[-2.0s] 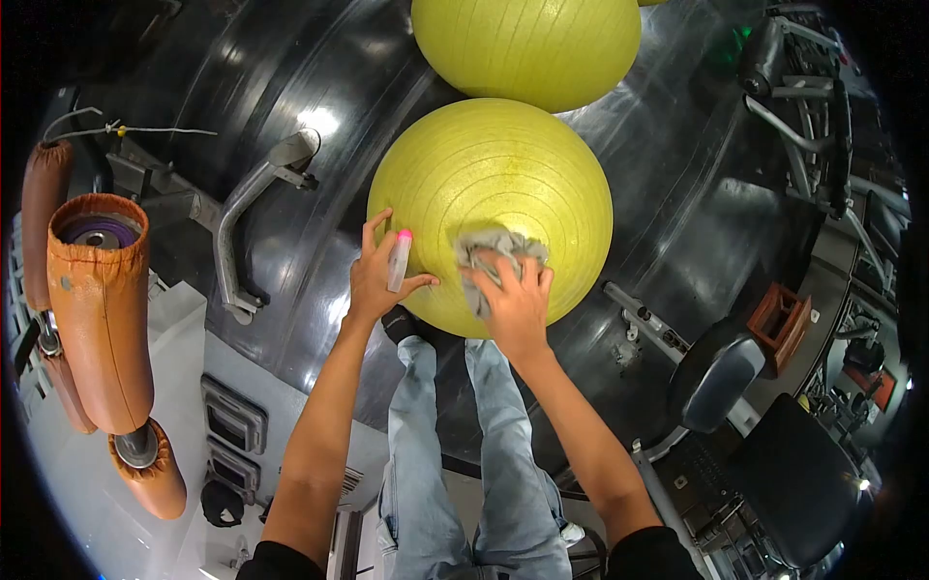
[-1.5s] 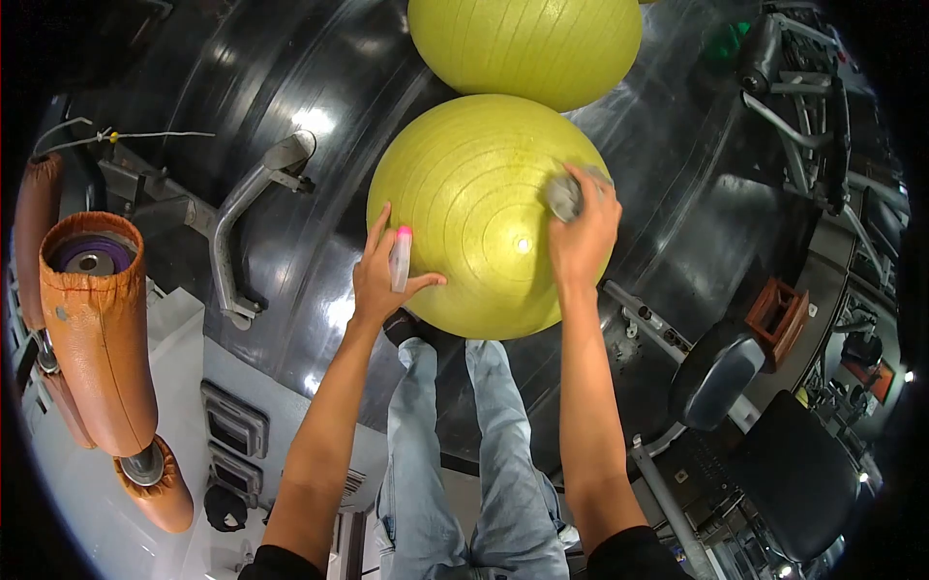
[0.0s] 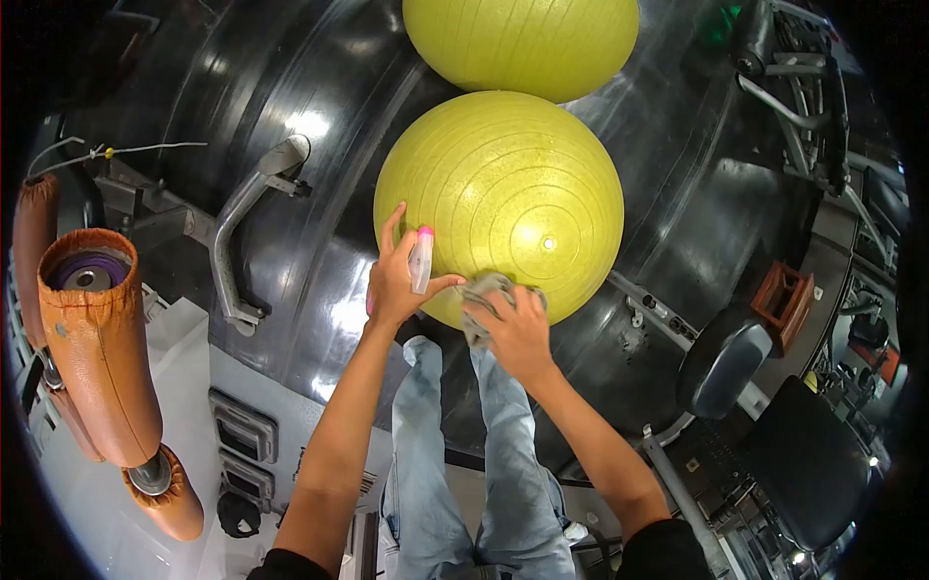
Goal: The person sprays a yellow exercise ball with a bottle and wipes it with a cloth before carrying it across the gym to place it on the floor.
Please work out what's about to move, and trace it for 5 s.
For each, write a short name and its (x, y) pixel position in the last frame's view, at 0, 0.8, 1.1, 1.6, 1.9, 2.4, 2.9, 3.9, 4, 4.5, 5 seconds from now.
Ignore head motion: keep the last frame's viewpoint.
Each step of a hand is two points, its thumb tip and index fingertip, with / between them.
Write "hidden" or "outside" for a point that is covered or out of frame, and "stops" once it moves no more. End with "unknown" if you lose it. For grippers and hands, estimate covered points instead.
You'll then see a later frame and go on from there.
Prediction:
yellow exercise ball: (498, 212) (501, 212) (502, 211) (506, 207) (505, 209) (524, 216) (524, 219) (512, 217) (508, 214) (514, 205) (523, 221)
clear spray bottle with pink nozzle: (420, 262) (419, 270) (423, 269) (430, 263) (422, 263) (435, 263) (425, 276) (439, 288) (437, 282) (420, 248) (430, 160)
gray cloth: (491, 300) (601, 200) (510, 129) (489, 164) (462, 259) (545, 330) (630, 246) (533, 121) (556, 113) (459, 180) (496, 266)
left hand: (465, 286)/(423, 243) (465, 285)/(422, 247) (470, 290)/(427, 253) (474, 282)/(437, 250) (460, 275)/(428, 250) (474, 270)/(443, 250) (466, 279)/(432, 263) (473, 289)/(442, 273) (474, 285)/(441, 266) (452, 258)/(438, 232) (533, 216)/(521, 148)
right hand: (491, 320)/(469, 300) (607, 206)/(612, 180) (519, 139)/(509, 110) (499, 177)/(491, 143) (469, 277)/(449, 251) (545, 344)/(538, 326) (632, 242)/(641, 229) (545, 133)/(540, 108) (556, 121)/(558, 101) (477, 195)/(456, 168) (458, 219)/(450, 205)

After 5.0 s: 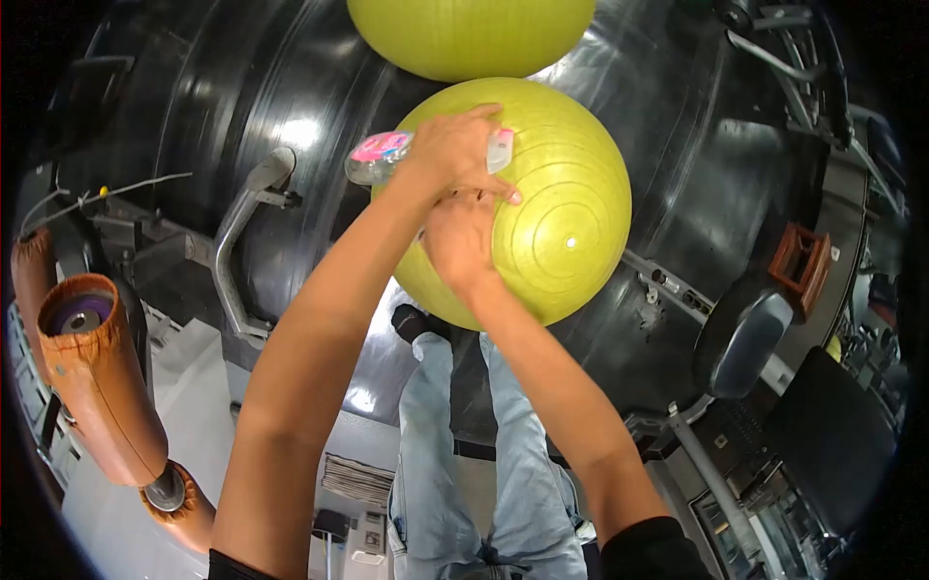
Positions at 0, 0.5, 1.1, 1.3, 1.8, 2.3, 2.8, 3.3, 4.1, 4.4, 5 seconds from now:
yellow exercise ball: (502, 204) (536, 212) (541, 212) (534, 207) (521, 217) (489, 238) (490, 256) (493, 235) (493, 225) (520, 210) (549, 200)
clear spray bottle with pink nozzle: (395, 155) (442, 121) (483, 134) (461, 126) (468, 174) (412, 267) (412, 310) (404, 281) (418, 270) (441, 255) (462, 231)
gray cloth: (479, 256) (521, 327) (485, 324) (525, 342) (613, 264) (598, 241) (580, 210) (476, 163) (463, 154) (522, 113) (529, 186)
left hand: (511, 198)/(492, 128) (477, 150)/(440, 115) (575, 225)/(576, 147) (553, 208)/(548, 126) (502, 235)/(494, 136) (451, 315)/(438, 234) (464, 347)/(441, 287) (449, 294)/(408, 261) (463, 289)/(422, 256) (480, 276)/(443, 234) (508, 253)/(466, 210)
right hand: (433, 211)/(424, 198) (521, 331)/(512, 312) (479, 332)/(476, 314) (524, 338)/(533, 325) (608, 271)/(625, 261) (592, 244)/(607, 229) (590, 217)/(593, 190) (487, 167)/(486, 138) (470, 158)/(460, 143) (522, 123)/(518, 106) (544, 214)/(530, 170)

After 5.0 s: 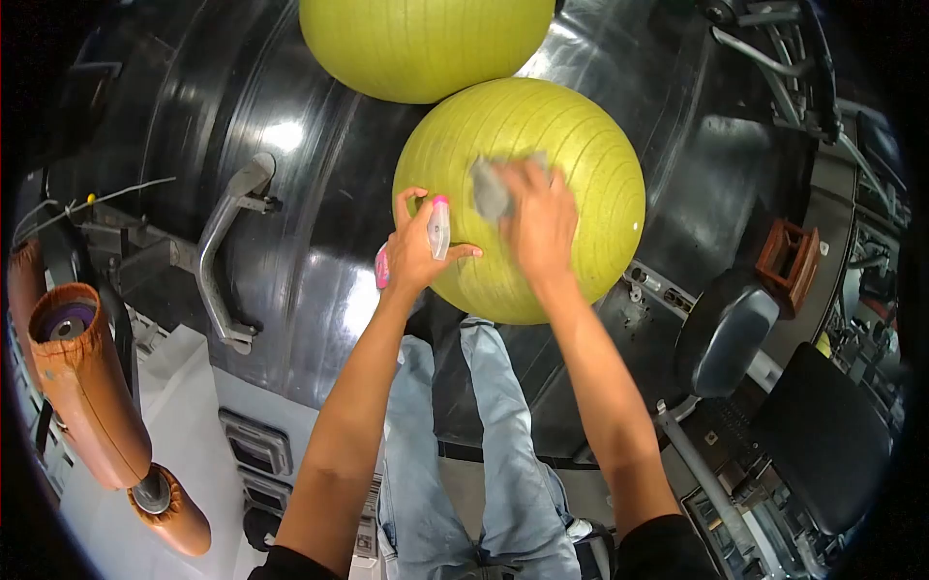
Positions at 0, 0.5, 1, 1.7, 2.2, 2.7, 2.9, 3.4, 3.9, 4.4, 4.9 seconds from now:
yellow exercise ball: (518, 200) (525, 204) (533, 206) (457, 233) (449, 261) (445, 272) (458, 271) (466, 271) (495, 256) (496, 239) (499, 230)
clear spray bottle with pink nozzle: (433, 233) (429, 239) (507, 142) (374, 243) (382, 273) (384, 315) (401, 310) (399, 334) (412, 328) (412, 300) (416, 283)
gray cloth: (496, 186) (540, 316) (538, 317) (553, 303) (567, 238) (551, 222) (450, 213) (440, 212) (481, 186) (399, 207) (421, 189)
left hand: (479, 254)/(436, 212) (473, 261)/(433, 218) (583, 210)/(585, 129) (408, 276)/(393, 203) (419, 310)/(385, 246) (431, 337)/(385, 280) (456, 338)/(405, 282) (488, 338)/(439, 285) (459, 332)/(410, 303) (463, 302)/(396, 263) (476, 281)/(416, 257)
right hand: (513, 214)/(496, 170) (527, 330)/(525, 312) (519, 319)/(549, 306) (544, 308)/(563, 302) (564, 246)/(576, 231) (546, 234)/(554, 213) (466, 226)/(456, 197) (447, 225)/(445, 196) (488, 191)/(490, 167) (421, 212)/(408, 200) (447, 186)/(424, 158)

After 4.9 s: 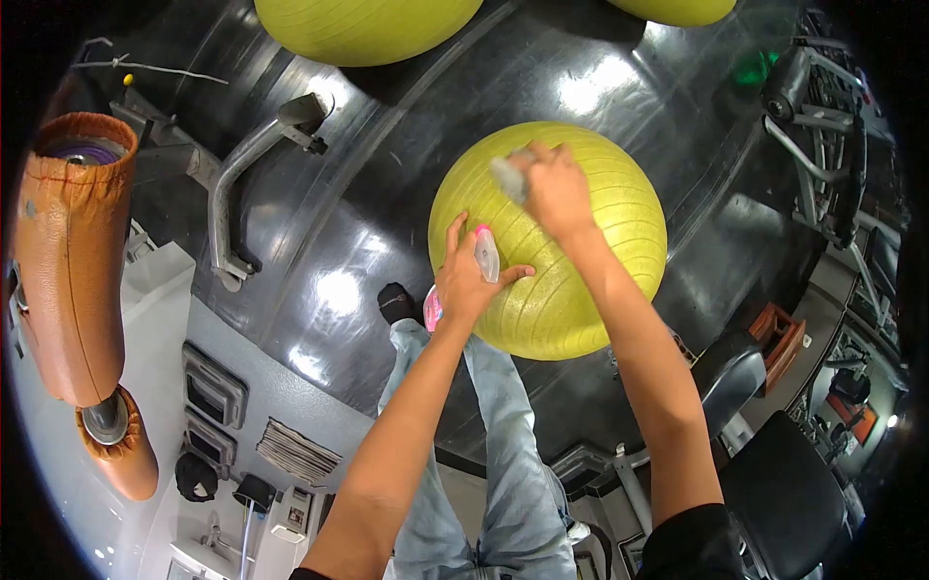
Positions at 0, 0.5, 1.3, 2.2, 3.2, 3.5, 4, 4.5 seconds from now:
yellow exercise ball: (547, 239) (565, 237) (565, 237) (565, 237) (542, 231) (535, 225) (653, 271) hidden
clear spray bottle with pink nozzle: (476, 262) (449, 253) (355, 264) stops
gray cloth: (511, 175) (525, 257) (395, 242) (389, 236) stops
left hand: (534, 277)/(477, 238) (473, 266)/(443, 218) (374, 266)/(353, 248) (359, 287)/(352, 248) (478, 226)/(415, 188) (417, 195)/(403, 189) (429, 257)/(404, 191) unknown
right hand: (534, 181)/(522, 148) (535, 289)/(548, 230) (390, 252)/(413, 230) (498, 320)/(501, 294) (651, 236)/(634, 229) (653, 226)/(625, 218) (779, 312)/(746, 279) unknown

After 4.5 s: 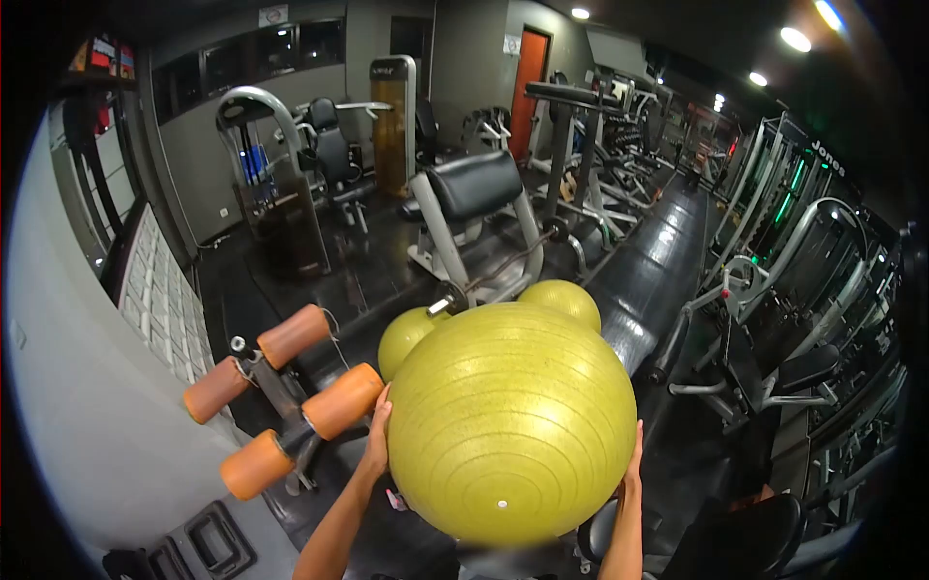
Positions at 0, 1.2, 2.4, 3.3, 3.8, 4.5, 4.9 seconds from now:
yellow exercise ball: (511, 423) (195, 394) (166, 550) (132, 568) (148, 569) (141, 563) (139, 554)
left hand: (386, 402)/(397, 385) (99, 391)/(115, 363) (73, 494)/(84, 479) unknown

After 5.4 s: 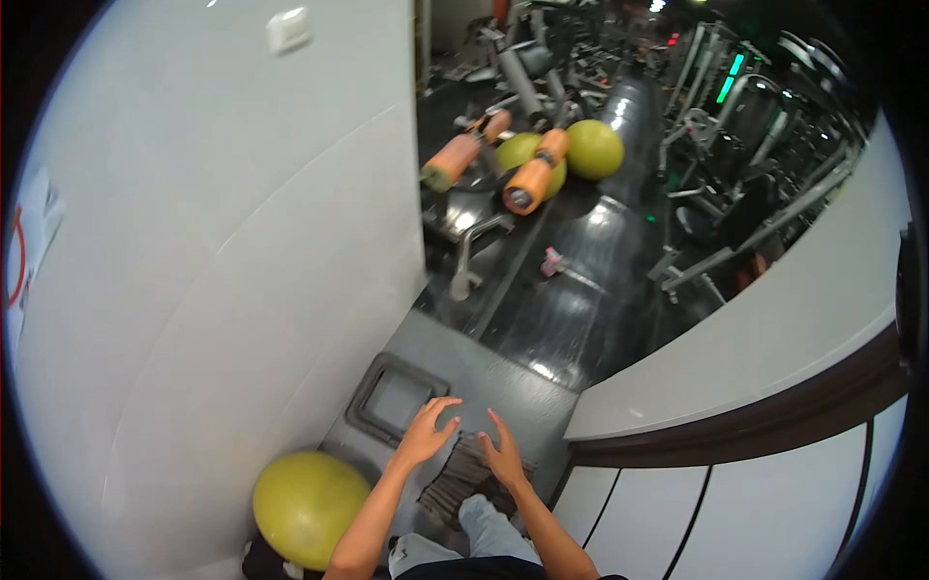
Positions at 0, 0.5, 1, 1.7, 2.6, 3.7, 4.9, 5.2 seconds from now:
yellow exercise ball: (528, 164) (528, 164) (528, 164) (528, 164) (528, 164) (528, 164) (574, 199) (575, 198)
clear spray bottle with pink nozzle: (552, 262) (552, 262) (552, 262) (552, 262) (552, 265) (570, 167) (560, 199) (569, 195)
gray cloth: (562, 262) (562, 262) (562, 262) (562, 262) (549, 268) (588, 170) (614, 195) (616, 194)
left hand: (458, 423)/(457, 401) (570, 313)/(569, 298) (592, 221)/(591, 217) (588, 223)/(581, 223) (559, 269)/(550, 259) (568, 158)/(567, 162) (561, 189)/(551, 197) (566, 181)/(558, 192)
right hand: (480, 435)/(490, 411) (585, 335)/(592, 317) (622, 245)/(626, 238) (619, 219)/(618, 218) (554, 277)/(553, 266) (587, 167)/(584, 163) (607, 188)/(608, 185) (609, 184)/(609, 191)

